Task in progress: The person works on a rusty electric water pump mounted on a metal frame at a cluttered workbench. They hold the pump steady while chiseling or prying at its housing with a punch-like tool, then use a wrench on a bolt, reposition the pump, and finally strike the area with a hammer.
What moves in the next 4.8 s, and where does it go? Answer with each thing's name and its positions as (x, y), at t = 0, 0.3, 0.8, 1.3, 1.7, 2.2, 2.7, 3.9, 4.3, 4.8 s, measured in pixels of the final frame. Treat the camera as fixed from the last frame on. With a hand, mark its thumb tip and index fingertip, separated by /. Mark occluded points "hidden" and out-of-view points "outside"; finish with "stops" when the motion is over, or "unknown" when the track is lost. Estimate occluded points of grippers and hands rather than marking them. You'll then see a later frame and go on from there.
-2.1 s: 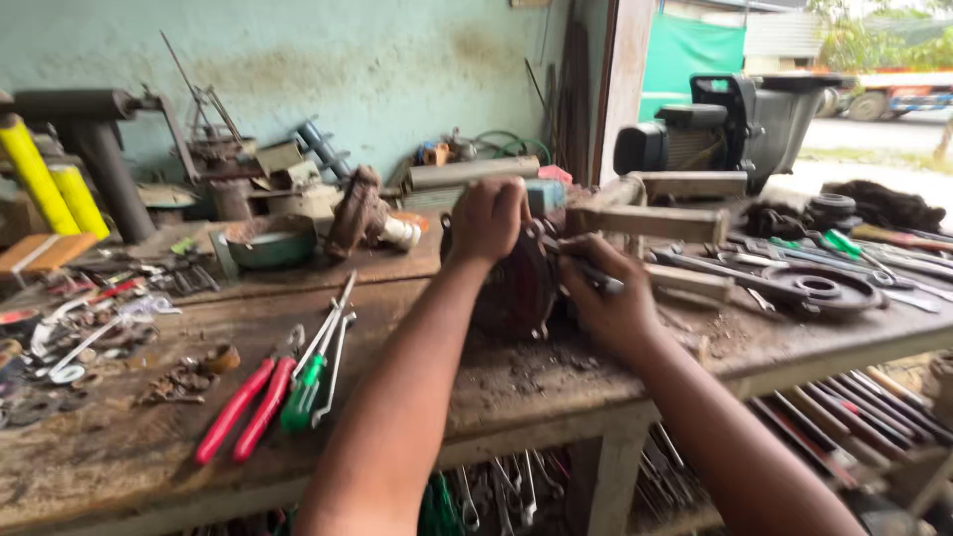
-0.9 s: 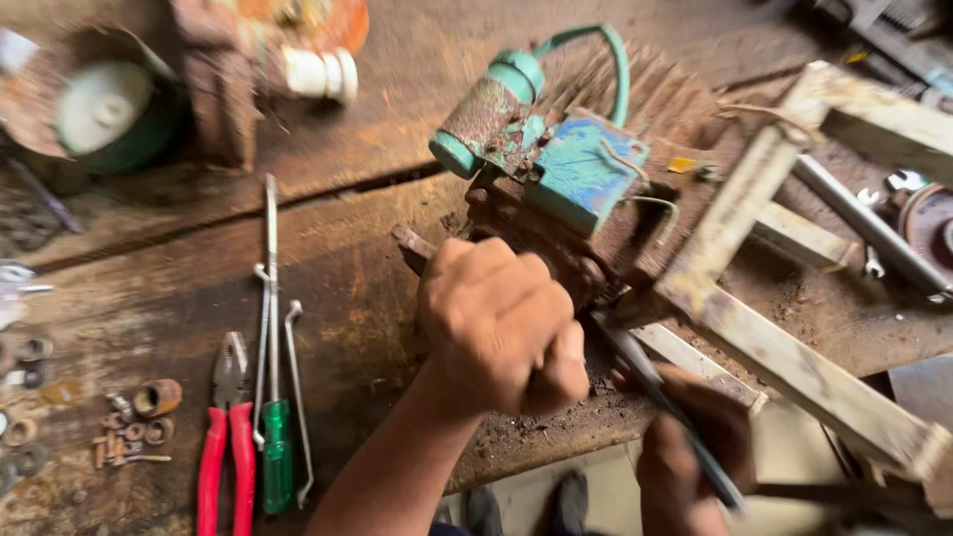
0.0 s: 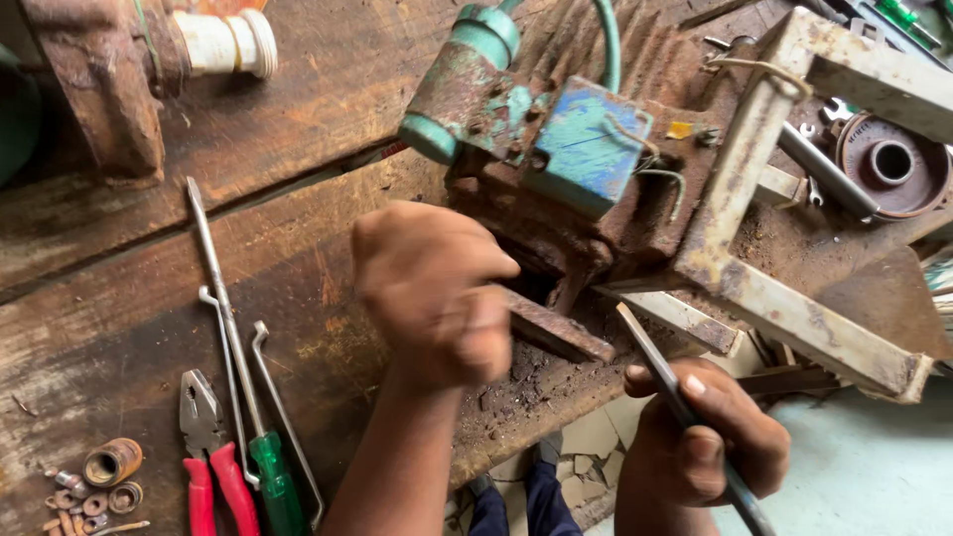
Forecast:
steel chisel: (691, 420) (674, 414) (832, 355) (671, 198) (657, 243) (701, 200) outside (822, 372) (748, 350) (812, 361)
rusty pump motor on metal frame: (596, 161) (575, 156) (539, 141) (464, 134) (462, 142) (466, 133) (562, 136) (590, 130) (586, 130) (575, 129)
left hand: (467, 282)/(497, 274) (518, 263)/(498, 281) (531, 268)/(516, 273) (372, 241)/(433, 242) (370, 219)/(427, 242) (378, 214)/(425, 246) (562, 281)/(543, 275) (569, 283)/(538, 305) (575, 284)/(544, 301) (577, 275)/(534, 301)
right hand: (714, 452)/(715, 400) (678, 448)/(685, 389) (774, 342)/(778, 288) (639, 252)/(646, 225) (607, 273)/(619, 255) (658, 226)/(664, 213) (833, 277)/(841, 252) (714, 316)/(741, 291) (741, 346)/(762, 325) (719, 330)/(745, 299)

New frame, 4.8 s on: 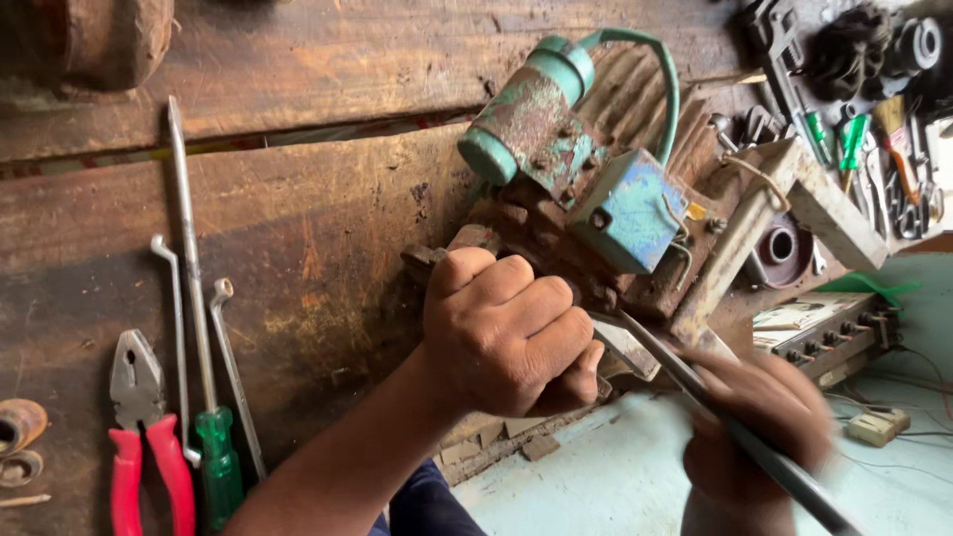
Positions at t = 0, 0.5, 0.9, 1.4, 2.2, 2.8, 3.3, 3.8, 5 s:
steel chisel: (733, 421) (720, 424) (727, 427) (681, 407) (656, 409) (614, 427) (611, 473) (586, 423) (598, 446)
rusty pump motor on metal frame: (625, 208) (632, 207) (630, 206) (626, 210) (635, 222) (627, 239) stops
left hand: (599, 335)/(549, 343) (588, 329)/(544, 345) (585, 331)/(547, 344) (607, 335)/(554, 340) (572, 345)/(527, 351) (565, 352)/(529, 352) (565, 343)/(517, 365) stops
right hand: (671, 383)/(695, 363) (677, 379)/(710, 365) (684, 377)/(711, 358) (651, 375)/(670, 354) (669, 433)/(674, 404) (624, 457)/(620, 416) (616, 404)/(609, 406) (600, 413)/(600, 398) (594, 426)/(598, 382)

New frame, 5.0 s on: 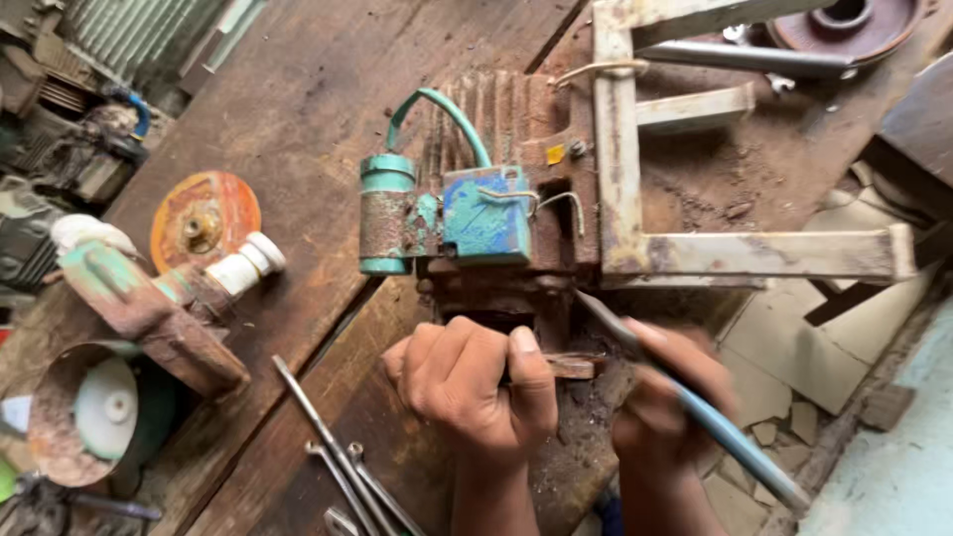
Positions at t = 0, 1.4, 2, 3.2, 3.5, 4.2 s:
steel chisel: (689, 399) (627, 384) (640, 398) (629, 234) (687, 236) (574, 265)
rusty pump motor on metal frame: (506, 205) (503, 209) (502, 206) (419, 236) (411, 243) (414, 243)
left hand: (523, 330)/(508, 374) (521, 333)/(511, 373) (522, 329)/(509, 375) (435, 334)/(474, 355) (424, 335)/(471, 347) (446, 326)/(467, 349)
right hand: (658, 383)/(652, 331) (603, 406)/(624, 365) (604, 376)/(623, 344) (602, 289)/(608, 253) (625, 274)/(648, 231) (514, 292)/(544, 259)

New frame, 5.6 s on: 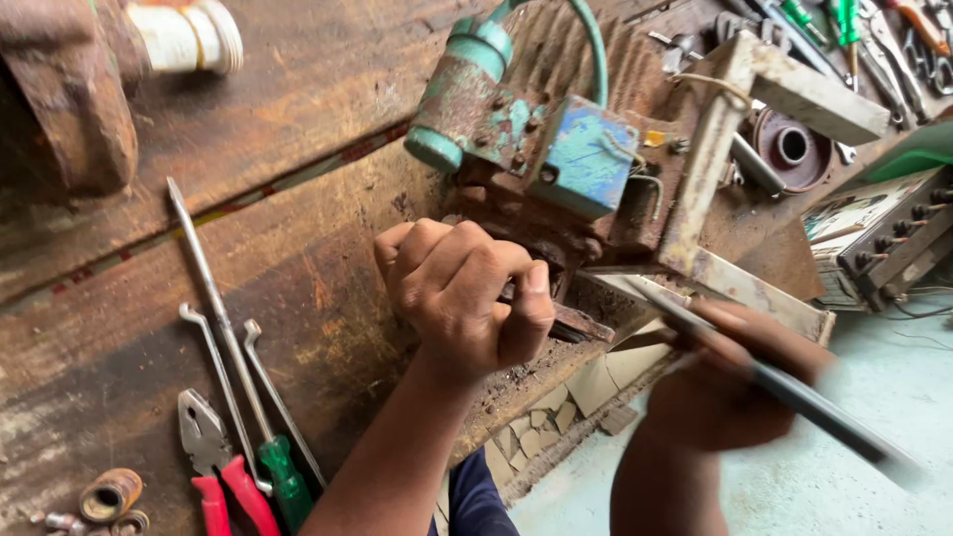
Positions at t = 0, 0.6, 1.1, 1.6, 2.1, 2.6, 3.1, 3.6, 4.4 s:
steel chisel: (767, 377) (732, 319) (741, 354) (702, 343) (695, 375) (688, 393) (658, 363) (645, 352) (704, 387)
rusty pump motor on metal frame: (588, 156) (569, 154) (575, 155) (588, 155) (597, 158) stops
left hand: (534, 261)/(523, 274) (542, 256)/(516, 284) (545, 256)/(522, 285) (539, 258)/(520, 277) (524, 263)/(509, 286) (519, 267)/(504, 287) (519, 268)/(504, 283) stops
right hand: (700, 316)/(717, 301) (686, 277)/(709, 284) (690, 303)/(699, 292) (679, 316)/(687, 309) (682, 356)/(671, 332) (677, 381)/(671, 355) (654, 341)/(651, 325) (645, 331)/(638, 317) (683, 356)/(682, 340)

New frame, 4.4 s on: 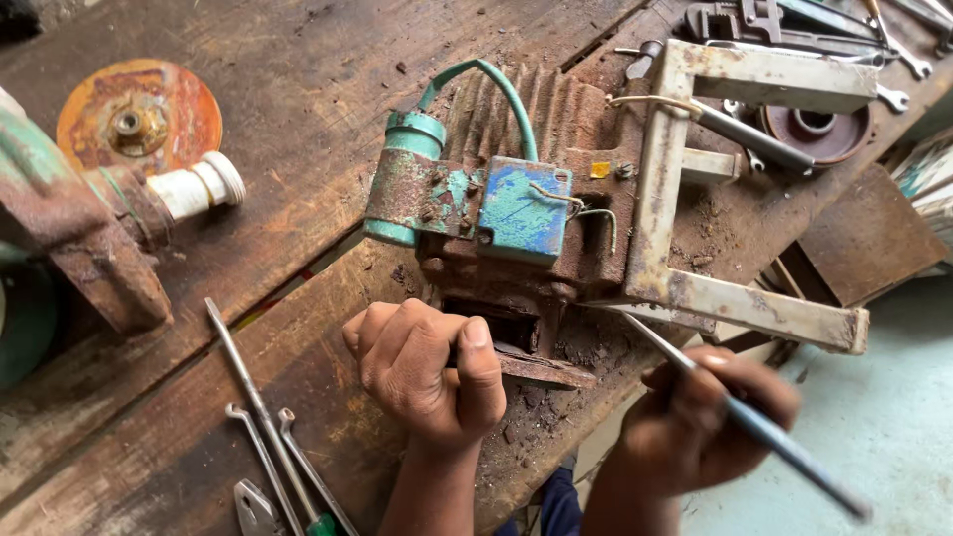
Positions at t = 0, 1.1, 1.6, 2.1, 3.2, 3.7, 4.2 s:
steel chisel: (739, 411) (759, 353) (675, 345) (701, 390) (721, 359) (703, 348) (689, 414)
left hand: (478, 322)/(473, 339) (485, 328)/(482, 347) (473, 343)/(473, 349) (469, 345)/(470, 350) (524, 316)/(496, 336) (529, 328)/(488, 349) (526, 341)/(481, 367)
right hand: (703, 380)/(708, 359) (786, 358)/(791, 341) (733, 383)/(772, 368) (709, 377)/(709, 361) (751, 377)/(738, 353) (724, 347)/(718, 323) (660, 399)/(660, 374)

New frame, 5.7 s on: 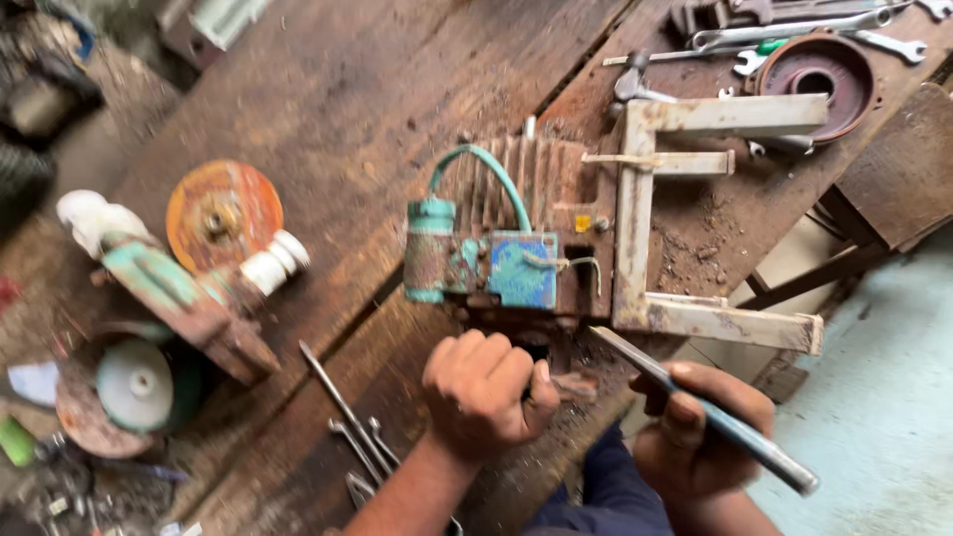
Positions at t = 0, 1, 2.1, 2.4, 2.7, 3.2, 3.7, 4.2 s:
steel chisel: (700, 406) (945, 368) outside hidden hidden hidden hidden hidden
rusty pump motor on metal frame: (536, 256) (539, 254) (559, 244) (559, 244) (559, 244) (559, 244) (540, 231) (550, 227)
steel ring wrench: hidden hidden hidden hidden outside outside (623, 291) (653, 263)
left hand: (541, 363)/(509, 381) (542, 344)/(511, 357) (683, 393)/(661, 387) (717, 351)/(679, 347) (711, 337)/(676, 345) (609, 412)/(593, 409) (517, 336)/(500, 329) (536, 332)/(508, 326)
right hand: (686, 394)/(693, 360) (886, 380)/(871, 350) (902, 34)/outside (898, 61)/(918, 40) (880, 36)/(912, 14) outside (643, 284)/(628, 275) (664, 260)/(675, 256)

